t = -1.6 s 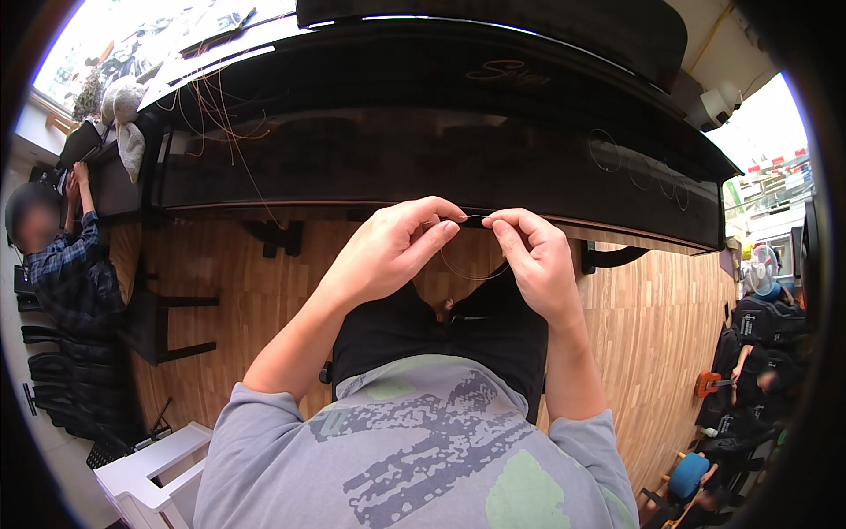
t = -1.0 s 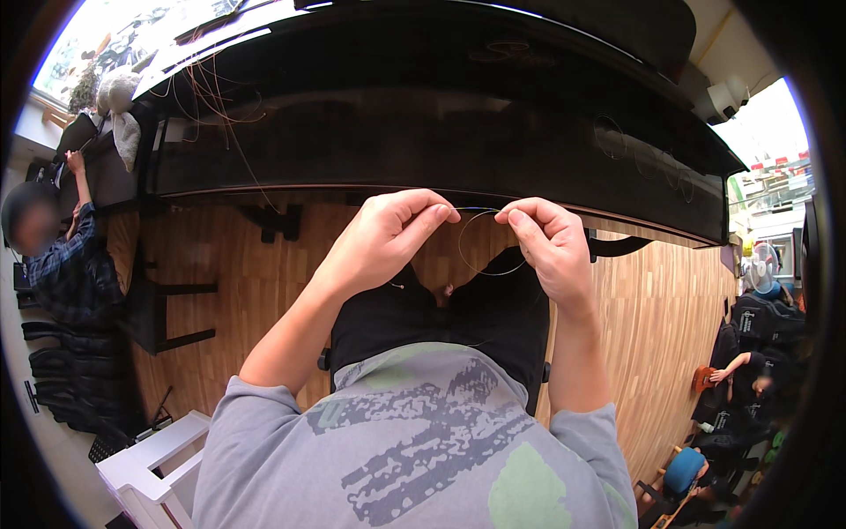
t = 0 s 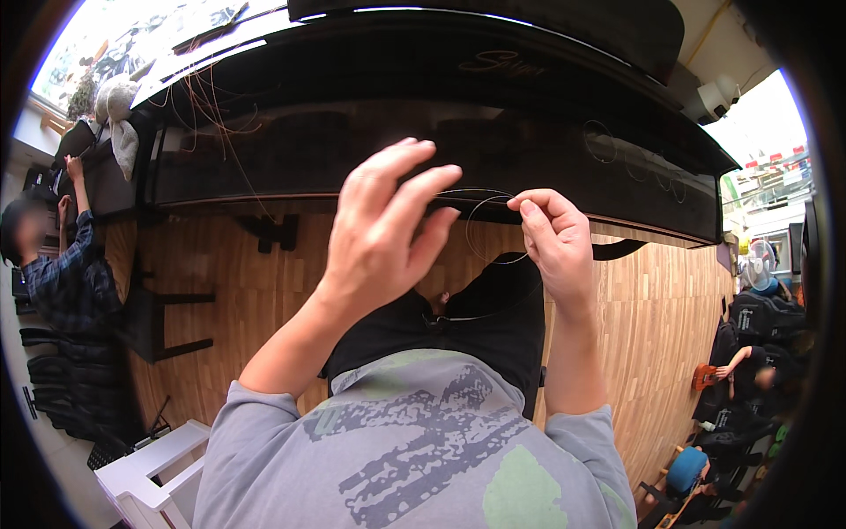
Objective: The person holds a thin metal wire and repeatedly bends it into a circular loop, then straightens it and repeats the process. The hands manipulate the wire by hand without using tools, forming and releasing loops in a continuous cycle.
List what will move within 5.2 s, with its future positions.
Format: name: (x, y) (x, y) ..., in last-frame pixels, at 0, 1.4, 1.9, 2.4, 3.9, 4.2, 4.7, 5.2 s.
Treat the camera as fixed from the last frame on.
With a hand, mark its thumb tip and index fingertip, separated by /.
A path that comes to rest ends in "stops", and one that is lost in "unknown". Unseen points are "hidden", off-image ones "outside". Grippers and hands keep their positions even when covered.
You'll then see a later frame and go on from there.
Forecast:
thin metal wire: (494, 227) (488, 228) (480, 235) (473, 225) (443, 221) (448, 226) (458, 235) (457, 192)
left hand: (441, 209)/(446, 169) (471, 235)/(488, 187) (486, 249)/(488, 178) (484, 235)/(489, 175) (402, 170)/(436, 155) (403, 172)/(440, 167) (405, 175)/(440, 176) (396, 171)/(433, 167)
right hand: (526, 204)/(512, 205) (498, 209)/(483, 223) (493, 208)/(465, 206) (495, 211)/(470, 205) (451, 253)/(450, 240) (457, 257)/(453, 250) (472, 247)/(469, 236) (459, 202)/(474, 179)

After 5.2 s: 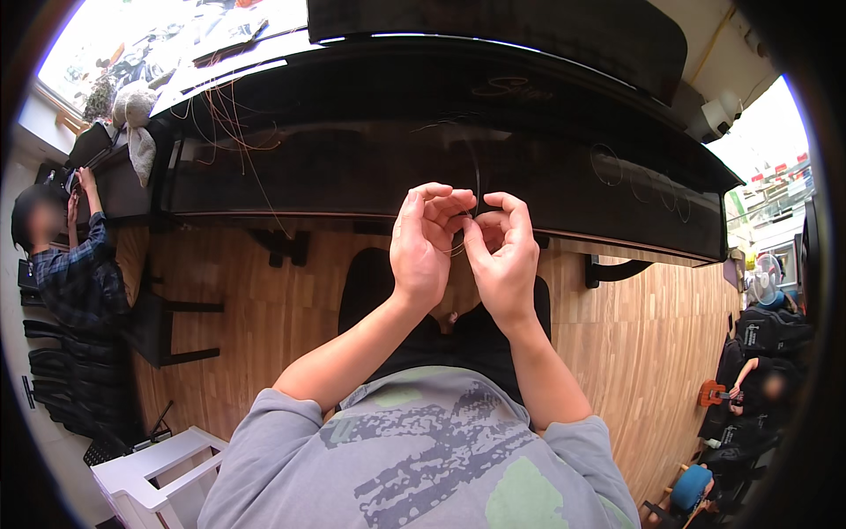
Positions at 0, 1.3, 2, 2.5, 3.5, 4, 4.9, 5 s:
thin metal wire: (469, 214) (479, 251) (480, 253) (478, 247) (501, 231) (513, 206) (540, 195) (538, 197)
left hand: (412, 193)/(447, 190) (477, 224)/(474, 222) (474, 213)/(460, 242) (454, 206)/(459, 240) (409, 180)/(457, 199) (459, 273)/(467, 264) (469, 273)/(477, 247) (474, 283)/(483, 261)
right hand: (471, 224)/(485, 203) (509, 215)/(500, 228) (504, 213)/(500, 230) (507, 215)/(503, 234) (536, 199)/(531, 214) (562, 185)/(551, 199) (586, 190)/(574, 199) (585, 190)/(574, 199)

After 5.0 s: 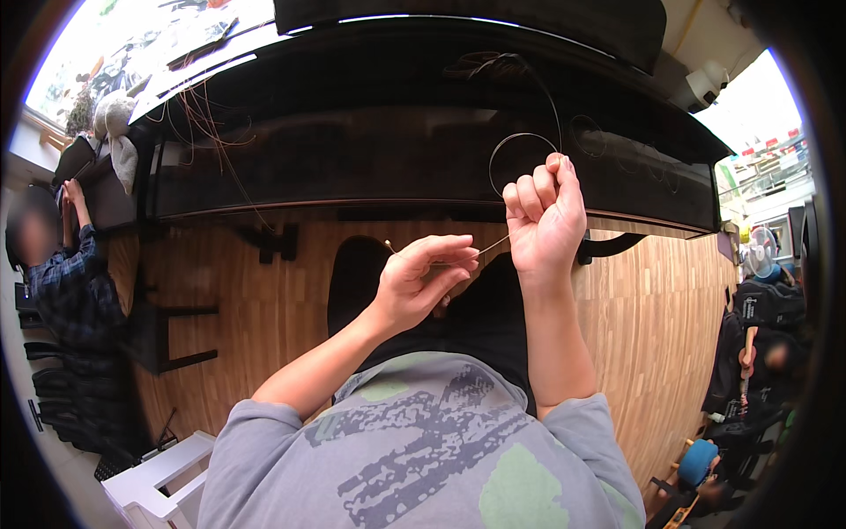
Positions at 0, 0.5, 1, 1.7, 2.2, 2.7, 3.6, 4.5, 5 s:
thin metal wire: (518, 169) (489, 200) (473, 199) (475, 197) (471, 204) (458, 216) (470, 201) (480, 201) (482, 199)
left hand: (457, 261)/(466, 238) (465, 214)/(463, 228) (455, 188)/(465, 185) (446, 186)/(454, 179) (456, 197)/(454, 182) (449, 186)/(453, 211) (387, 167)/(396, 182) (432, 195)/(462, 190) (468, 237)/(479, 221)
right hand: (567, 160)/(555, 169) (535, 183)/(519, 193) (514, 182)/(499, 200) (528, 173)/(516, 186) (521, 181)/(505, 195) (496, 193)/(483, 207) (514, 182)/(504, 197) (519, 177)/(506, 188) (518, 174)/(504, 185)

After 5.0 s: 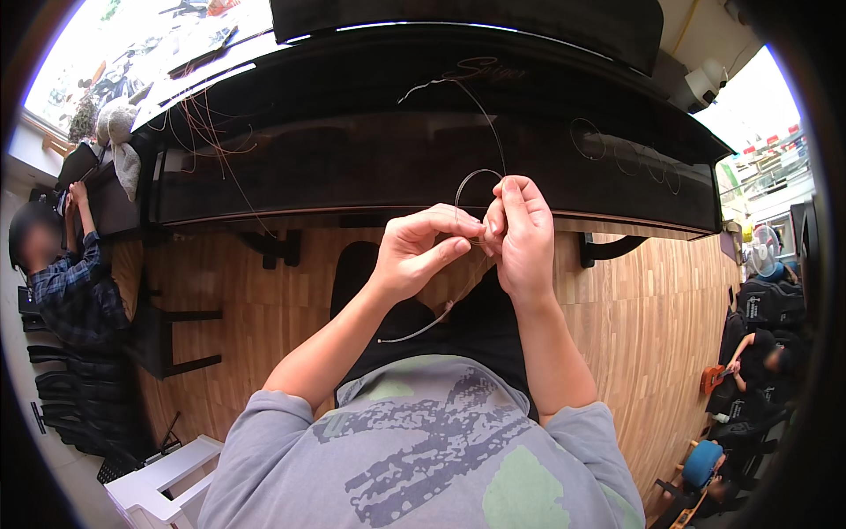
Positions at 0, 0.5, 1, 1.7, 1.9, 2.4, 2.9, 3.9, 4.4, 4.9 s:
thin metal wire: (477, 206) (466, 201) (460, 208) (449, 216) (449, 205) (448, 200) (454, 191) (431, 206) (439, 211) (435, 212)
left hand: (464, 245)/(474, 229) (437, 226)/(448, 215) (438, 241)/(444, 239) (453, 265)/(428, 258) (441, 233)/(426, 234) (440, 234)/(442, 213) (421, 214)/(413, 190) (423, 191)/(418, 188) (427, 209)/(424, 191) (428, 227)/(425, 213)
right hand: (513, 180)/(499, 191) (504, 186)/(492, 201) (500, 186)/(493, 206) (483, 193)/(476, 211) (490, 192)/(480, 206) (480, 203)/(471, 210) (495, 188)/(480, 198) (434, 238)/(429, 241) (455, 228)/(442, 225) (466, 220)/(451, 219)

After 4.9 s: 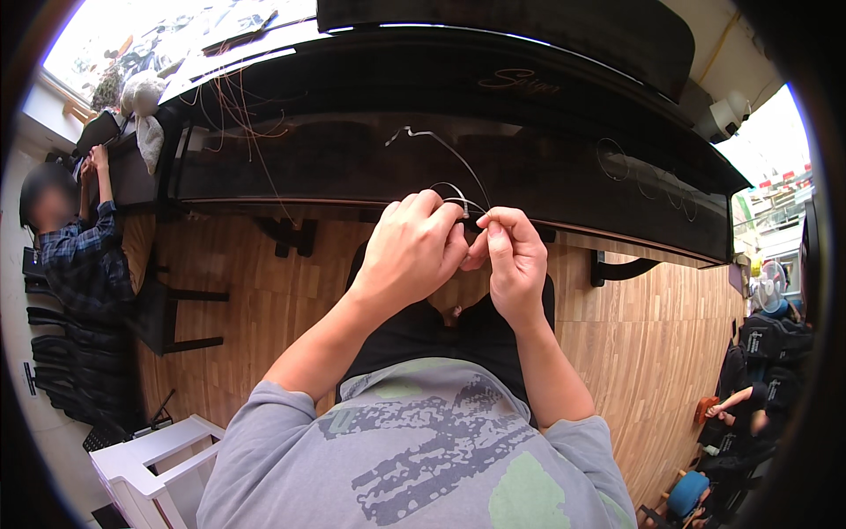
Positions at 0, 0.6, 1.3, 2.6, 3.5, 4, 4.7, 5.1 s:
thin metal wire: (464, 214) (472, 228) (459, 228) (465, 242) (467, 229) (457, 222) (456, 221) (468, 225)
left hand: (455, 228)/(454, 215) (454, 253)/(459, 231) (427, 190)/(448, 195) (459, 204)/(455, 197) (459, 198)/(454, 194) (443, 180)/(432, 179) (386, 173)/(419, 211) (438, 249)/(416, 263)
right hand: (495, 226)/(480, 222) (512, 215)/(497, 215) (497, 217)/(485, 218) (486, 214)/(476, 228) (490, 203)/(488, 230) (517, 178)/(496, 178) (480, 202)/(473, 202) (490, 193)/(481, 191)

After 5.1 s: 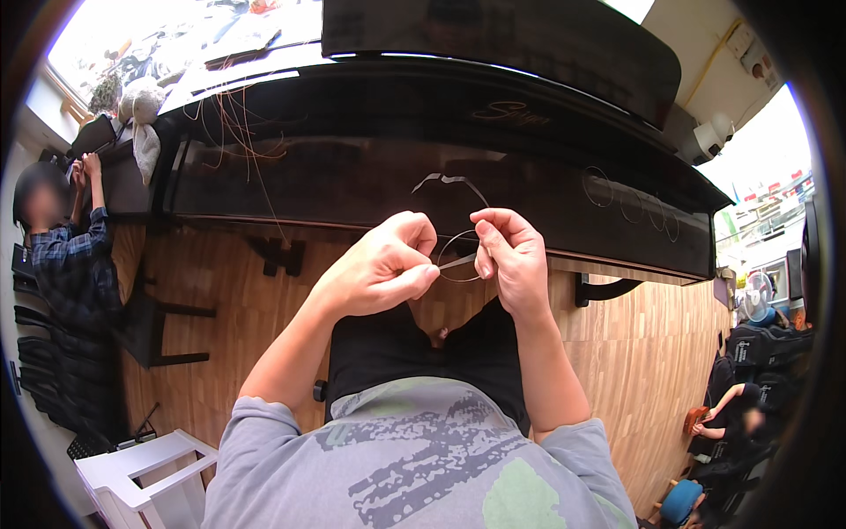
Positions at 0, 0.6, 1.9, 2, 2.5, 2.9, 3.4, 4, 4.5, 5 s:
left hand: (434, 276)/(412, 288) (449, 232)/(429, 241) (456, 228)/(470, 227) (457, 234)/(473, 232) (462, 225)/(477, 228) (460, 228)/(475, 227) (474, 243)/(468, 253) (467, 229)/(470, 217) (475, 225)/(481, 232) (462, 214)/(471, 221)
right hand: (482, 223)/(473, 220) (475, 229)/(466, 222) (492, 228)/(490, 217) (494, 228)/(493, 217) (496, 235)/(508, 216) (512, 226)/(518, 217) (504, 219)/(495, 214) (489, 231)/(489, 218) (485, 238)/(496, 211) (487, 255)/(492, 240)

